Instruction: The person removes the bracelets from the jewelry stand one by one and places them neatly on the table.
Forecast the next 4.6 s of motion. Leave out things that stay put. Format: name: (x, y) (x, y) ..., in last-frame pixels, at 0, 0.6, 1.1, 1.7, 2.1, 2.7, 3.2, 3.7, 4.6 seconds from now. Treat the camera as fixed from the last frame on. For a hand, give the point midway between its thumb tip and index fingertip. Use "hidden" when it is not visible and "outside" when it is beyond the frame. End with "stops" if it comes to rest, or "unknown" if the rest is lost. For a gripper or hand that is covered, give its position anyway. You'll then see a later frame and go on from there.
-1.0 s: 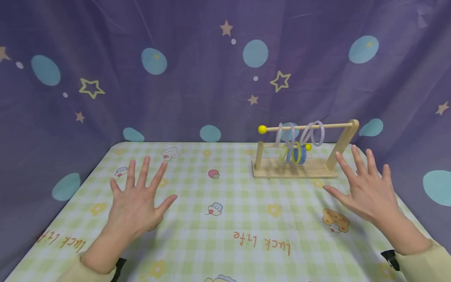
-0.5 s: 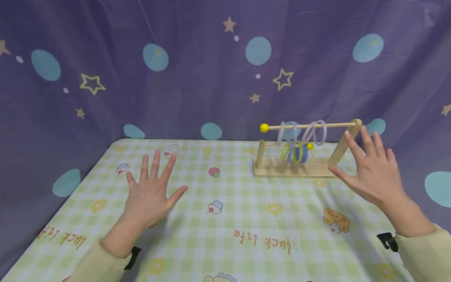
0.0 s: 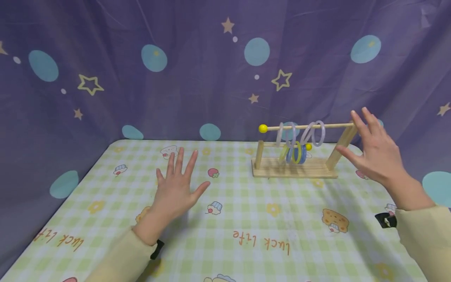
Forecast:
translucent white bracelet: (280, 134) (280, 134) (280, 134) (280, 134) (280, 134) (280, 134) (280, 134) (280, 134) (267, 133)
right hand: (340, 130) (352, 118) (348, 124) stops

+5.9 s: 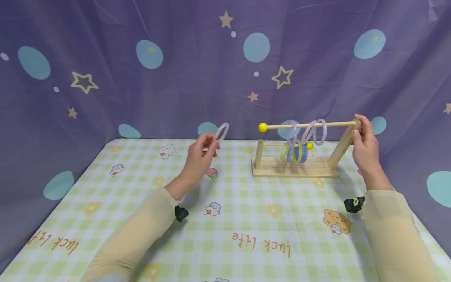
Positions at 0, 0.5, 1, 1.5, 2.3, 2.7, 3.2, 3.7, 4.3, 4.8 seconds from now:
translucent white bracelet: (221, 133) (200, 155) (169, 157) (156, 164) (152, 169) stops
left hand: (213, 141) (187, 149) (159, 150) (146, 153) (145, 159) (147, 162) (147, 163) (156, 157) (210, 160) (247, 160)

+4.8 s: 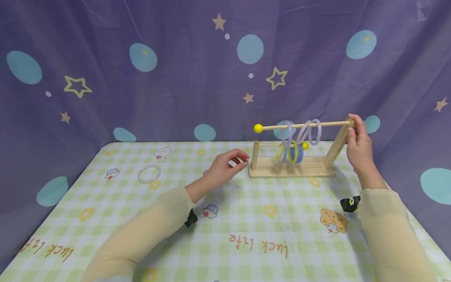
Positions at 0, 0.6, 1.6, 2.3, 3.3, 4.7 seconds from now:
lavender-blue bracelet: (288, 134) (288, 134) (288, 134) (278, 135) (264, 135) (225, 125)
left hand: (243, 161) (271, 151) (283, 145) (273, 145) (258, 143) (215, 131)

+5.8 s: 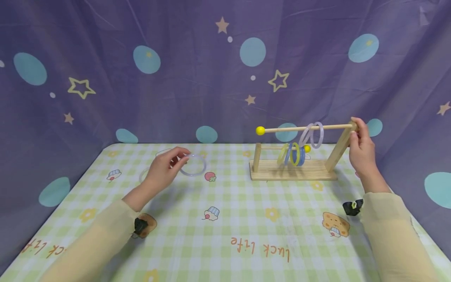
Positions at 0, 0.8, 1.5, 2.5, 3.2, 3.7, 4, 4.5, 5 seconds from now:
lavender-blue bracelet: (193, 164) (172, 179) (179, 179) (175, 174) stops
left hand: (184, 156) (169, 169) (176, 170) (174, 165) (174, 163) (208, 156) (229, 157) (260, 154) (288, 147)

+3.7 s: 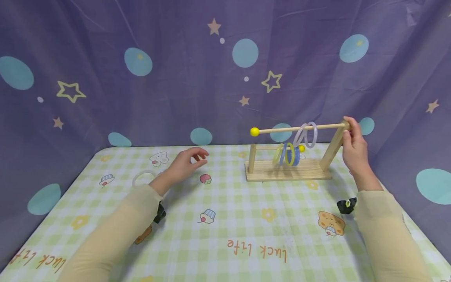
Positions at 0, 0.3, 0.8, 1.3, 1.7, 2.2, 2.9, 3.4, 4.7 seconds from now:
pale pinkish-lilac bracelet: (300, 136) (300, 136) (300, 136) (300, 136) (300, 136) (296, 136) (283, 137) (272, 138) (256, 138)
left hand: (202, 158) (224, 158) (255, 154) (282, 147) (290, 142) (292, 142) (279, 143) (268, 143) (248, 145)

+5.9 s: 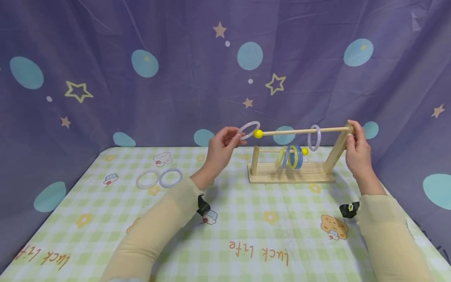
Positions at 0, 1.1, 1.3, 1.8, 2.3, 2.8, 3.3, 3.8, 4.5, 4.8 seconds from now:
pale pinkish-lilac bracelet: (249, 130) (210, 156) (207, 161) (201, 174) (199, 179) (199, 178) (196, 176) (193, 177) stops
left hand: (236, 133) (201, 149) (199, 155) (197, 165) (195, 169) (196, 169) (192, 169) (191, 169) (210, 167) (231, 170)

